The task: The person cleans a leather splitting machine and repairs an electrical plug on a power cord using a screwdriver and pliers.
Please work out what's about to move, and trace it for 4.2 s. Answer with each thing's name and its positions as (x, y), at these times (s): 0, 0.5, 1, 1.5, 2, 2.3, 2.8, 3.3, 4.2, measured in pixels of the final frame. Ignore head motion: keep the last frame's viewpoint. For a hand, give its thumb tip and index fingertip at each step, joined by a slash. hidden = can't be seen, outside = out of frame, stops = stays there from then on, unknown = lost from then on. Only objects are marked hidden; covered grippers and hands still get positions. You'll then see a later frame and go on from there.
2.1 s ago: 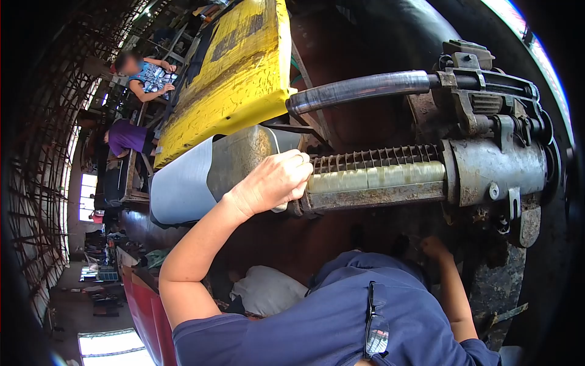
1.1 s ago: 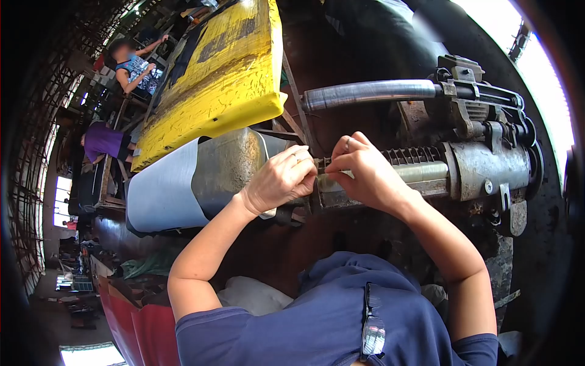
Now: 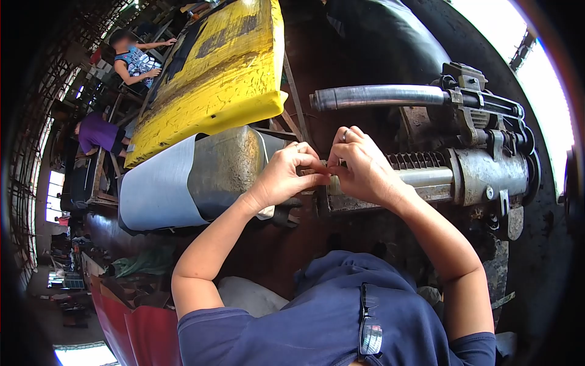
left hand: (323, 182)/(324, 173) (330, 170)/(325, 164) (329, 171)/(324, 165) (329, 159)/(325, 153) (327, 156)/(324, 152) (321, 163)/(323, 153) (332, 162)/(323, 157) (331, 140)/(328, 136) (324, 148)/(324, 142)
right hand: (339, 171)/(340, 169) (349, 162)/(344, 159) (346, 156)/(346, 155) (352, 147)/(347, 133) (334, 168)/(338, 166) (343, 159)/(343, 158) (345, 152)/(345, 152) (351, 139)/(351, 137) (342, 150)/(343, 150)

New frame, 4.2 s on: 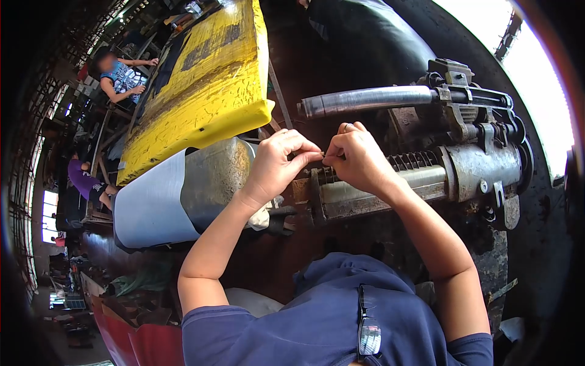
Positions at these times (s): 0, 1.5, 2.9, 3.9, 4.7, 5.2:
left hand: (315, 157)/(315, 152) (319, 178)/(324, 163) (361, 239)/(321, 182) (288, 201)/(287, 182) (265, 194)/(271, 210) (315, 202)/(308, 175)
right hand: (333, 158)/(334, 157) (517, 259)/(521, 252) (526, 206)/(528, 197) (517, 192)/(519, 180) (511, 202)/(513, 190) (511, 204)/(512, 193)

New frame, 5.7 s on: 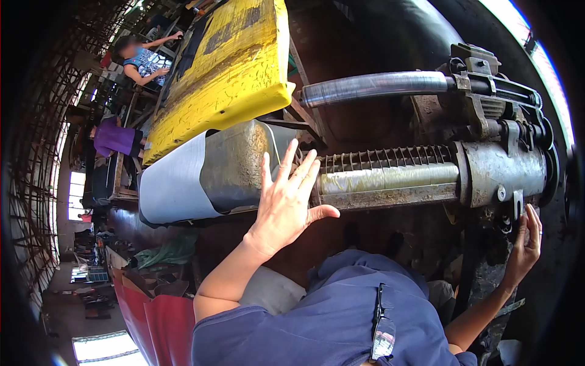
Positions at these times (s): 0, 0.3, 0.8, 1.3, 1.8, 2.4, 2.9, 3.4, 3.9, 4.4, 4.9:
curved grey metal hinged machine cover: (503, 173) (503, 173) (503, 173) (503, 173) (503, 173) (503, 173) (503, 173) (503, 173) (515, 173) (562, 168) (534, 162)
left hand: (338, 212)/(316, 162) (333, 198)/(315, 146) (334, 215)/(314, 160) (328, 233)/(313, 164) (333, 207)/(314, 154) (299, 196)/(300, 195) (313, 247)/(312, 249) (263, 183)/(264, 179) (381, 117)/(394, 80) (549, 183)/(553, 165) (561, 137)/(555, 126)
right hand: (526, 219)/(530, 206) (530, 223)/(534, 209) (525, 207)/(528, 193) (528, 214)/(530, 202) (490, 216)/(490, 207) (444, 227)/(449, 221) (529, 212)/(522, 222) (532, 195)/(517, 224) (550, 197)/(541, 190) (564, 179)/(554, 198) unknown

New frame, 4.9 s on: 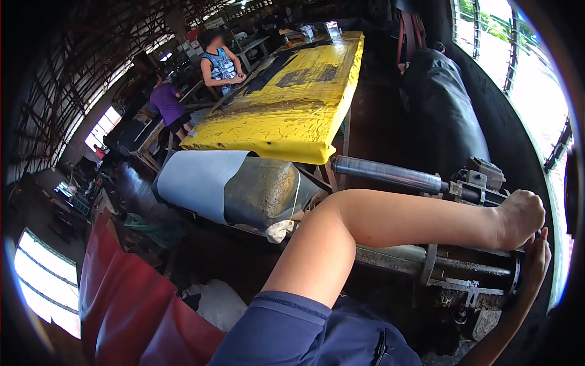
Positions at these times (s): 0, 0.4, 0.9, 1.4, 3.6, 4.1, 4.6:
curved grey metal hinged machine cover: (489, 253) (493, 233) (495, 212) (496, 208) hidden (486, 198) (486, 198)
left hand: (526, 237)/(523, 229) (529, 216)/(525, 209) (523, 176)/(518, 171) (523, 164)/(507, 154) unknown
right hand: (547, 233)/(535, 252) (544, 259)/(532, 264) (538, 285)/(529, 286) (535, 296)/(534, 294) unknown

